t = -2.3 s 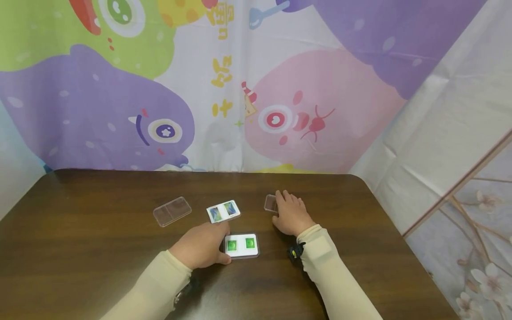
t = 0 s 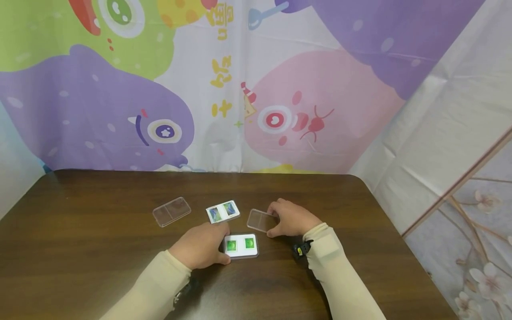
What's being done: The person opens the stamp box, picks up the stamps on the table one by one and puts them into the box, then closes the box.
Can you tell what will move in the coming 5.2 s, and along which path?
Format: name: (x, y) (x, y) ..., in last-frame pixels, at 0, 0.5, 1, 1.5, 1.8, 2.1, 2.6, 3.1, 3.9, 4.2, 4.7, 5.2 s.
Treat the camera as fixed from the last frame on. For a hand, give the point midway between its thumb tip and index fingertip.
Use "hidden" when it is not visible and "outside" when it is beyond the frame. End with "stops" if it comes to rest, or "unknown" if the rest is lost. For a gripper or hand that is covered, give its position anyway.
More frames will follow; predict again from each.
clear plastic lid: (262, 221) (261, 220) (260, 220) (260, 219) (260, 219) (259, 219) (252, 223) (243, 236) (243, 239) stops
right hand: (266, 222) (264, 222) (264, 222) (263, 222) (263, 222) (260, 222) (253, 226) (248, 237) (247, 238) stops

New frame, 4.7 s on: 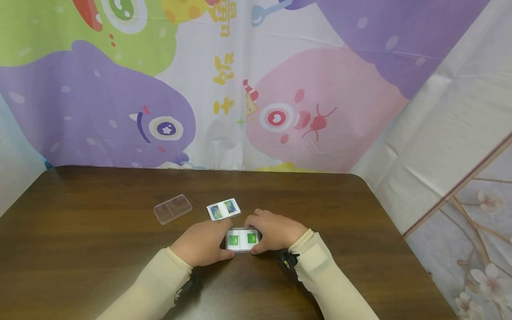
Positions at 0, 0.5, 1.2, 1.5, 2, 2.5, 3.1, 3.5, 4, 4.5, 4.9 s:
clear box with green stamps: (243, 241) (242, 241) (242, 241) (244, 240) (252, 234) (275, 222) (289, 213) stops
clear plastic lid: (243, 239) (242, 239) (242, 239) (244, 239) (252, 233) (275, 221) (289, 212) stops
left hand: (230, 240) (230, 240) (228, 240) (228, 241) (227, 241) (227, 242) (228, 243) (228, 242) (225, 223) (214, 210) (214, 212)
right hand: (247, 237) (245, 238) (247, 238) (248, 238) (257, 232) (276, 221) (288, 213) (288, 211) (285, 198) (280, 193) (279, 193)

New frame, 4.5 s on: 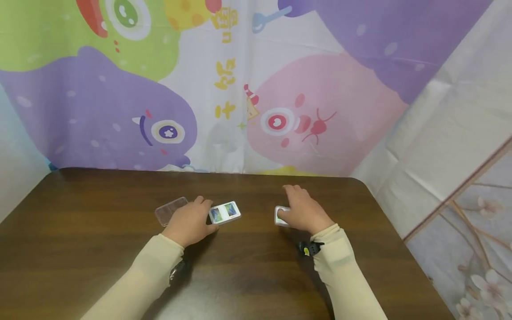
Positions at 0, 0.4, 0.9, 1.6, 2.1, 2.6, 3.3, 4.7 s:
clear box with blue stamps: (224, 212) (224, 213) (225, 211) (226, 210) (226, 210) (227, 210) (230, 235) (234, 240)
left hand: (215, 213) (215, 214) (216, 213) (219, 211) (218, 213) (220, 213) (220, 236) (225, 239)
right hand: (280, 196) (279, 196) (277, 198) (276, 201) (276, 201) (275, 202) (274, 203) (247, 237)

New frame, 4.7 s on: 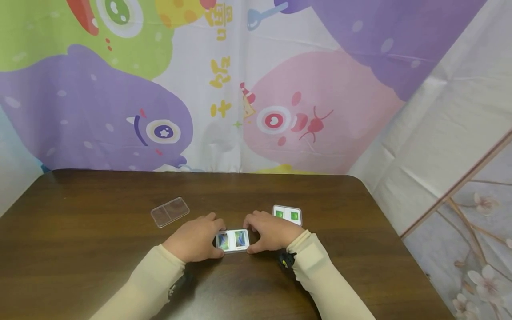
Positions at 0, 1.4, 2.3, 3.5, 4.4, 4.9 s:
clear plastic lid: (170, 212) (177, 213) (226, 227) (232, 238) stops
left hand: (223, 240) (170, 219) (214, 227) (222, 235) (227, 233) (230, 237)
right hand: (245, 237) (245, 237) (246, 235) (244, 237) (257, 224) (266, 212)

